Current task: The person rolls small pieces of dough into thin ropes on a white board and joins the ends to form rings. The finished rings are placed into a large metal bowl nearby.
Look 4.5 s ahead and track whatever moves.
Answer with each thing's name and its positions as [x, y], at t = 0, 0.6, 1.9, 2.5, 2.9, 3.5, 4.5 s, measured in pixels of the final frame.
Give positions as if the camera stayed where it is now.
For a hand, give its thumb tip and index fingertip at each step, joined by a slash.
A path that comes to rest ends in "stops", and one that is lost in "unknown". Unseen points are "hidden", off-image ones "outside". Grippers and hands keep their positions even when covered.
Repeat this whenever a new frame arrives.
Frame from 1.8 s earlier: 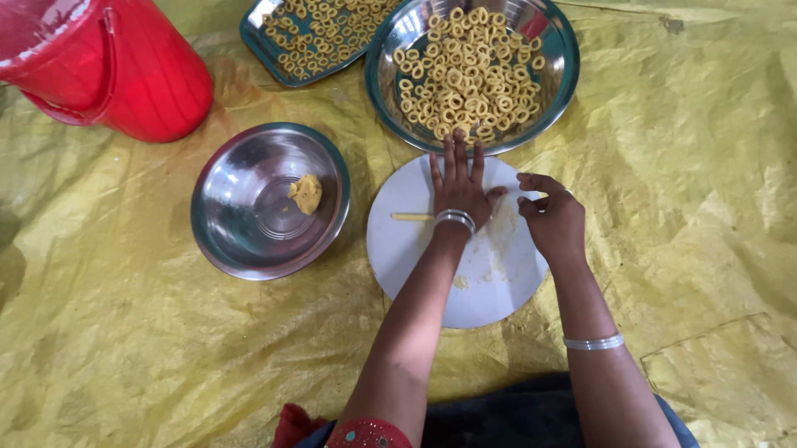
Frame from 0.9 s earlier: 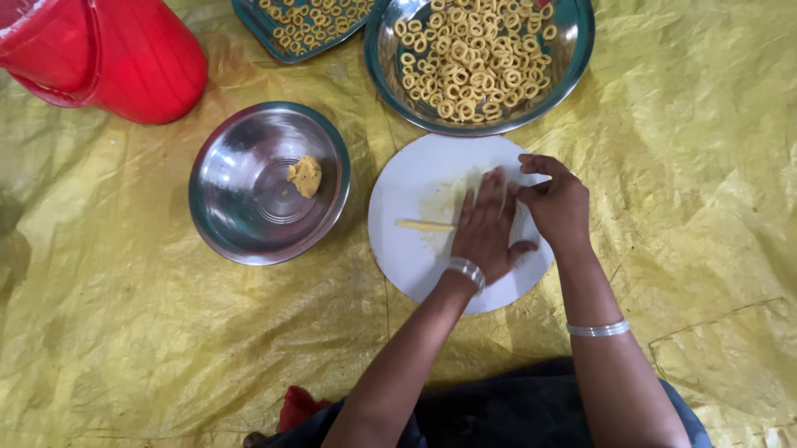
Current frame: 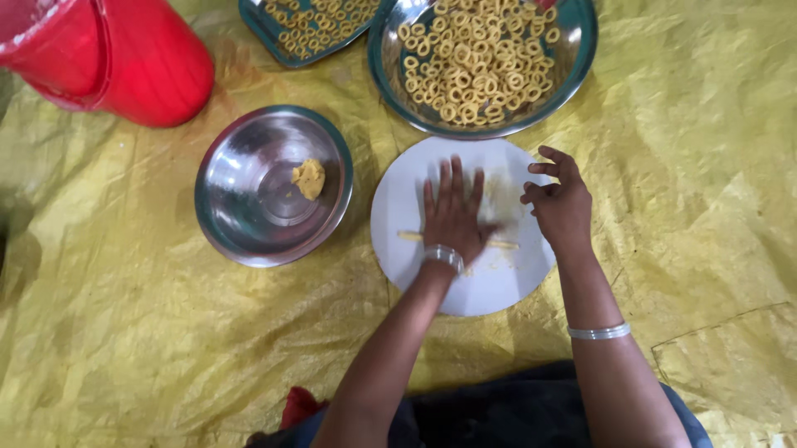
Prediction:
long yellow dough rope: [457, 240] [459, 222] [457, 228] [461, 242] [457, 210] [457, 204] [469, 223]
left hand: [501, 225]/[474, 169] [476, 230]/[441, 181] [505, 230]/[466, 180] [563, 244]/[547, 182] [554, 193]/[539, 134] [535, 169]/[504, 116] [505, 253]/[480, 202]
right hand: [528, 189]/[542, 153] [530, 191]/[543, 154] [544, 183]/[558, 145] [573, 170]/[598, 137] [569, 171]/[598, 139] [568, 173]/[600, 140] [557, 179]/[582, 142]

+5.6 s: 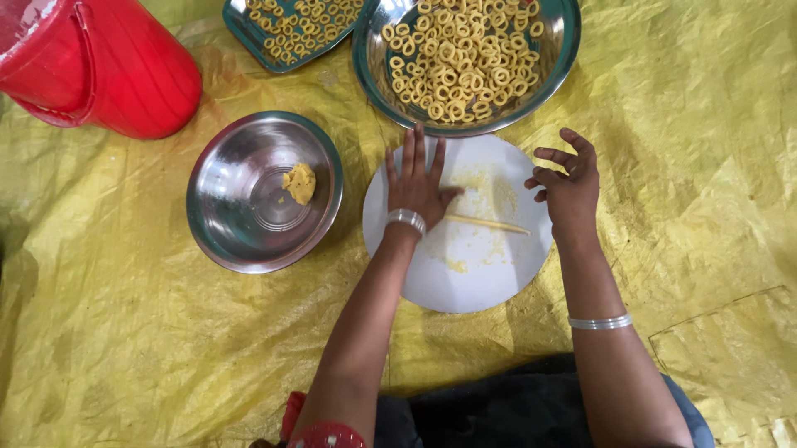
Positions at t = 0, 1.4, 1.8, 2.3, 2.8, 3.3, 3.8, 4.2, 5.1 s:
long yellow dough rope: [461, 219] [451, 218] [444, 217] [446, 216] [454, 218] [452, 224] [447, 251] [447, 215] [437, 237]
left hand: [467, 190]/[443, 139] [528, 217]/[511, 167] [429, 215]/[424, 191] [435, 232]/[430, 202] [493, 190]/[466, 137] [485, 197]/[454, 151] [485, 241]/[449, 193] [478, 177]/[436, 138] [413, 238]/[413, 226]
right hand: [540, 174]/[565, 136] [540, 170]/[558, 135] [470, 222]/[474, 201] [463, 235]/[469, 214] [522, 164]/[534, 142] [518, 178]/[530, 147] [509, 184]/[519, 153] [508, 188]/[507, 164] [466, 243]/[471, 221]

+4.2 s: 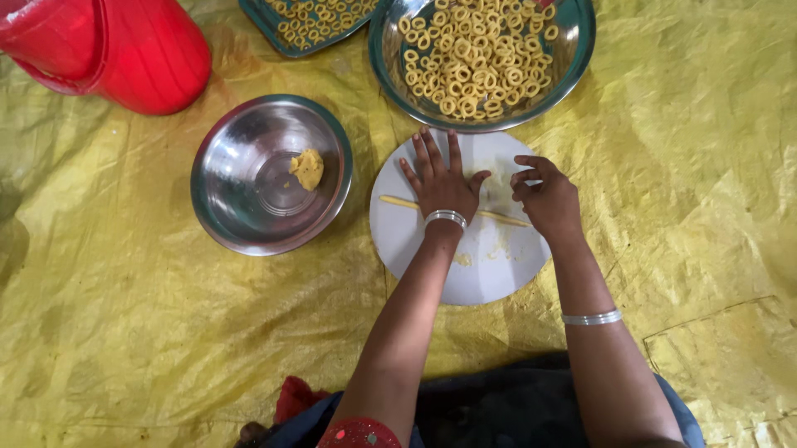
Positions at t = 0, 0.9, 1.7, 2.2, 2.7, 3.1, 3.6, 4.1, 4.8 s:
long yellow dough rope: [453, 210] [443, 232] [416, 210] [406, 207] [412, 193] stops
left hand: [487, 174]/[448, 132] [418, 231]/[419, 219] [403, 208]/[399, 199] [414, 219]/[421, 188] [453, 213]/[453, 175] [449, 216]/[447, 171] [449, 213]/[443, 168] [447, 210]/[438, 165] [451, 205]/[432, 166]
right hand: [517, 185]/[517, 162] [473, 238]/[479, 217] [464, 195]/[504, 149] [470, 167]/[518, 129] [460, 242]/[473, 191] [455, 240]/[478, 190] [479, 218]/[503, 166] [484, 190]/[525, 145] [538, 152]/[554, 136]

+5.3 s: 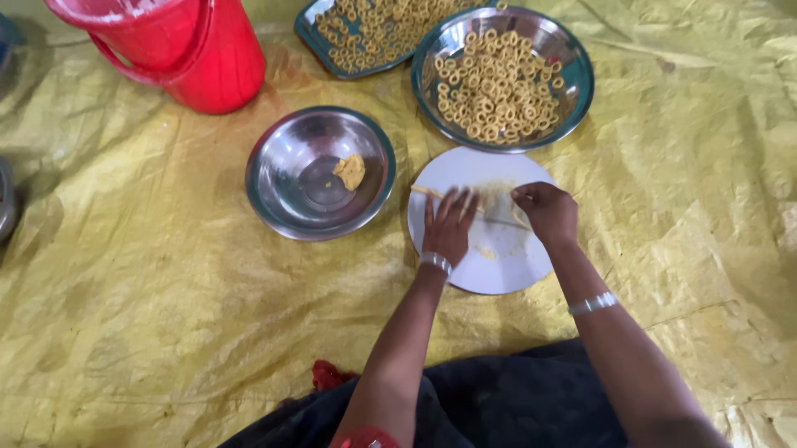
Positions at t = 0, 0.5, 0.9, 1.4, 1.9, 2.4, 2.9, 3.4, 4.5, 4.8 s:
yellow dough strip / ring: [518, 212] [510, 218] [492, 208] [498, 220] [496, 231] [489, 237] [472, 237] hidden hidden hidden
small yellow dough ring: hidden hidden hidden hidden hidden hidden [507, 221] [510, 219] [489, 218] [487, 223]
left hand: [457, 228]/[474, 198] [494, 225]/[491, 215] [488, 207]/[485, 199] [498, 210]/[498, 203] [499, 224]/[485, 191] [497, 229]/[482, 207] [483, 229]/[472, 212] [486, 140]/[485, 137] [477, 215]/[477, 213] [483, 222]/[479, 215]
right hand: [513, 197]/[517, 196] [525, 207]/[520, 205] [513, 219]/[513, 211] [513, 221]/[519, 214] [511, 230]/[515, 219] [502, 231]/[493, 226] [509, 219]/[500, 220] [517, 218]/[507, 214] [497, 224]/[497, 206] [497, 228]/[498, 202]

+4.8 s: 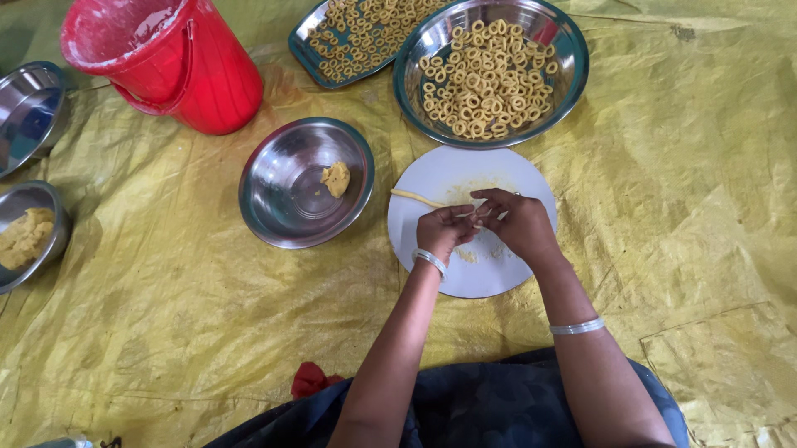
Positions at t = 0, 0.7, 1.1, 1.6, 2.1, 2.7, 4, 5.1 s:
long yellow dough rope: [425, 200] [425, 200] [425, 200] [423, 196] [451, 197] [455, 215] [461, 233] [462, 196]
small yellow dough ring: [474, 218] [471, 199] hidden hidden hidden hidden hidden hidden
left hand: [473, 217]/[472, 210] [473, 198]/[472, 183] [456, 146]/[452, 131] [453, 221]/[450, 214] [497, 215]/[474, 170] [506, 272]/[478, 220] [473, 276]/[455, 225] [485, 190]/[458, 147]
right hand: [479, 222]/[478, 196] [518, 188]/[516, 178] [516, 194]/[512, 184] [512, 209]/[502, 194] [544, 203]/[543, 179] [537, 208]/[542, 182] [533, 209]/[536, 185] [529, 205]/[533, 181]

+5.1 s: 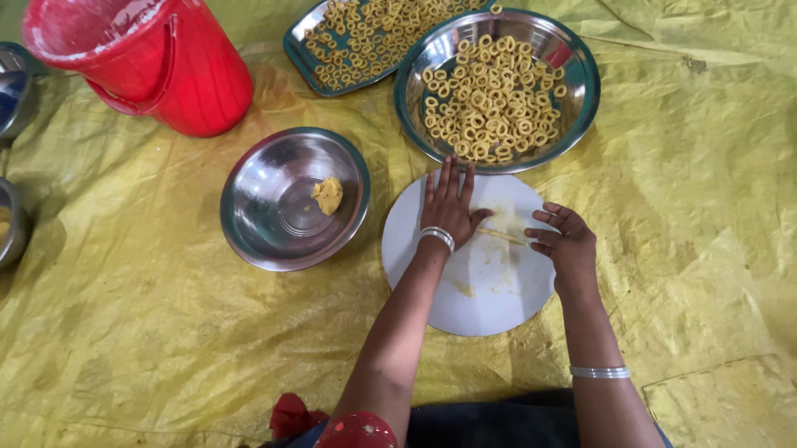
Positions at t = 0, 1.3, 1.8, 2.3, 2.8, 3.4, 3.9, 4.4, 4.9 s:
long yellow dough rope: [474, 229] [475, 242] [469, 236] [476, 235] [477, 262] [480, 264] [485, 248] [483, 236] [485, 244]
left hand: [494, 214]/[468, 165] [479, 218]/[458, 176] [546, 220]/[520, 171] [556, 228]/[532, 176] [534, 255]/[506, 203] [538, 258]/[511, 207] [555, 309]/[527, 249] [522, 283]/[490, 233] [484, 279]/[458, 237]
right hand: [540, 234]/[546, 208] [541, 238]/[545, 212] [614, 225]/[627, 202] [590, 229]/[600, 202] [585, 232]/[592, 202] [577, 234]/[583, 205] [577, 232]/[584, 205] [576, 230]/[581, 204] [565, 236]/[571, 207]

